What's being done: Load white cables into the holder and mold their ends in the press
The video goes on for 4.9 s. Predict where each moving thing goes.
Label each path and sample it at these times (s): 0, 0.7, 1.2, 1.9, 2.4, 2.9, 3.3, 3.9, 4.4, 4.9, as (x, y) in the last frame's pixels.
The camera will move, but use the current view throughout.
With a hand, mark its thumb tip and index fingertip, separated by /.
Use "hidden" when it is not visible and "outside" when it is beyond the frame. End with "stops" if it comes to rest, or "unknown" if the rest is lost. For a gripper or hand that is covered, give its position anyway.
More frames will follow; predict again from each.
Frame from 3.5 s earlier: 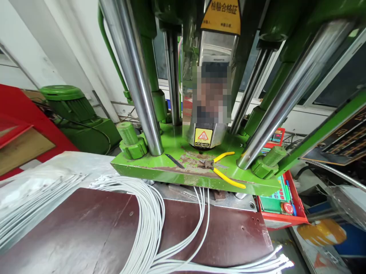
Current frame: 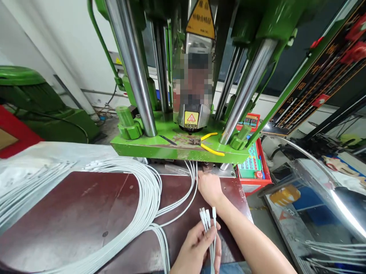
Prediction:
bunch of four white cables: (210, 232) (221, 240) (228, 244) (235, 252) (232, 248) (236, 250) (236, 250) (238, 252) (239, 256) (236, 246)
metal cable holder bar: hidden (234, 196) (258, 218) (259, 221) (254, 220) (259, 219) (256, 221) (259, 219) (254, 220) (246, 211)
left hand: (216, 226)/(219, 231) (244, 238)/(237, 251) (256, 253)/(244, 264) (258, 246)/(247, 260) (255, 245)/(243, 257) (251, 241)/(237, 256) (248, 238)/(235, 253) (246, 229)/(236, 245) (237, 227)/(230, 242) (232, 218)/(226, 232)
right hand: (200, 179)/(200, 179) (235, 206)/(236, 204) (265, 224)/(247, 208) (264, 226)/(247, 210) (259, 227)/(244, 211) (265, 224)/(248, 209) (261, 226)/(246, 211) (263, 224)/(247, 209) (258, 224)/(243, 211) (248, 217)/(237, 202)

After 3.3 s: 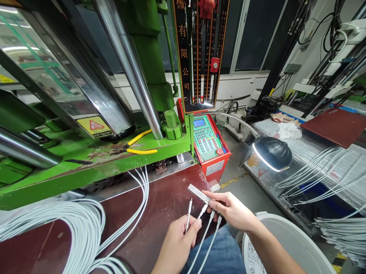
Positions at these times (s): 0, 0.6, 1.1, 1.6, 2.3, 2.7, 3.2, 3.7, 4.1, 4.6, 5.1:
bunch of four white cables: (202, 231) (201, 234) (202, 236) (192, 231) (181, 224) (172, 215) (172, 207) stops
metal cable holder bar: (206, 199) (207, 196) (205, 199) (199, 194) (184, 191) (182, 193) (180, 196) stops
bunch of four white cables: (144, 192) (144, 192) (144, 192) (144, 192) (150, 187) (151, 187) (144, 188) (143, 188) (143, 190) (147, 190) (149, 190)
left hand: (202, 218)/(194, 238) (195, 212)/(193, 230) (192, 213)/(190, 230) (183, 208)/(181, 224) (124, 176)/(128, 176) (139, 170)/(144, 169) (139, 169)/(142, 170) (143, 169)/(145, 172) (143, 169)/(146, 171) (140, 169)/(145, 170) (138, 170)/(144, 170)
right hand: (208, 202)/(201, 192) (210, 199)/(200, 191) (205, 202)/(197, 194) (195, 200)/(190, 189) (181, 195)/(175, 191) (173, 193)/(166, 191) (149, 183)/(151, 179) (151, 186)/(153, 178) (151, 185)/(153, 178) (151, 181)/(152, 180) (149, 181)/(152, 182)

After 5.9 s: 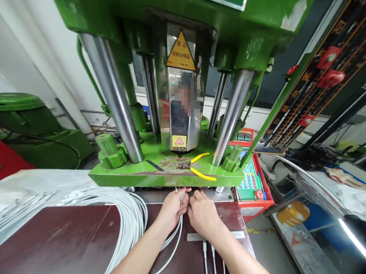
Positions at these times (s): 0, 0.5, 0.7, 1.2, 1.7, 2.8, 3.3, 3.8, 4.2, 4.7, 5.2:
bunch of four white cables: (181, 215) (181, 214) (180, 214) (181, 212) (182, 213) (179, 205) (178, 206) (188, 247) outside outside outside
metal cable holder bar: hidden hidden hidden hidden hidden hidden hidden (179, 216) (180, 236) (191, 243) (191, 252)
white plastic runner scrap: hidden hidden hidden hidden hidden hidden hidden (184, 218) (182, 242) (194, 249) (198, 264)
left hand: (187, 188)/(190, 189) (187, 188)/(190, 190) (187, 188)/(191, 190) (187, 188)/(190, 190) (187, 188)/(191, 190) (181, 194)/(186, 196) (179, 198)/(185, 199) (156, 244)/(180, 246) (159, 229)/(167, 227) (176, 231)/(178, 233) (184, 233)/(188, 239)

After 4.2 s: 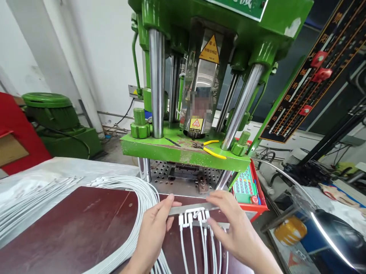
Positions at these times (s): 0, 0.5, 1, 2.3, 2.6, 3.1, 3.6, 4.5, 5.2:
bunch of four white cables: (215, 255) (215, 255) (215, 255) (215, 255) (215, 255) (215, 255) (215, 255) (215, 255) (215, 267)
bunch of four white cables: (196, 247) (206, 255) (208, 265) outside outside (246, 255) (124, 230) (133, 186) hidden
metal cable holder bar: (193, 208) (203, 216) (203, 223) (232, 248) (250, 267) (251, 229) (237, 202) (207, 200) (209, 200)
white plastic runner scrap: (194, 213) (206, 222) (211, 231) outside hidden hidden hidden hidden hidden
left hand: (174, 197)/(179, 204) (190, 200)/(189, 210) (197, 205)/(198, 217) (216, 219)/(212, 237) (237, 230)/(230, 255) unknown
right hand: (212, 218)/(207, 200) (222, 227)/(215, 218) (216, 233)/(207, 222) outside outside/(277, 267) (255, 239)/(251, 225) (237, 210)/(235, 205) (207, 202)/(209, 200) (237, 230)/(235, 224)

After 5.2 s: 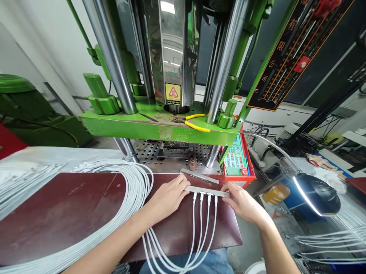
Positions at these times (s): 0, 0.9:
bunch of four white cables: (203, 228) (196, 202)
metal cable holder bar: (207, 191) (206, 167)
left hand: (187, 190)/(189, 190) (200, 221)/(204, 231)
right hand: (223, 198)/(222, 193) (207, 168)/(203, 167)

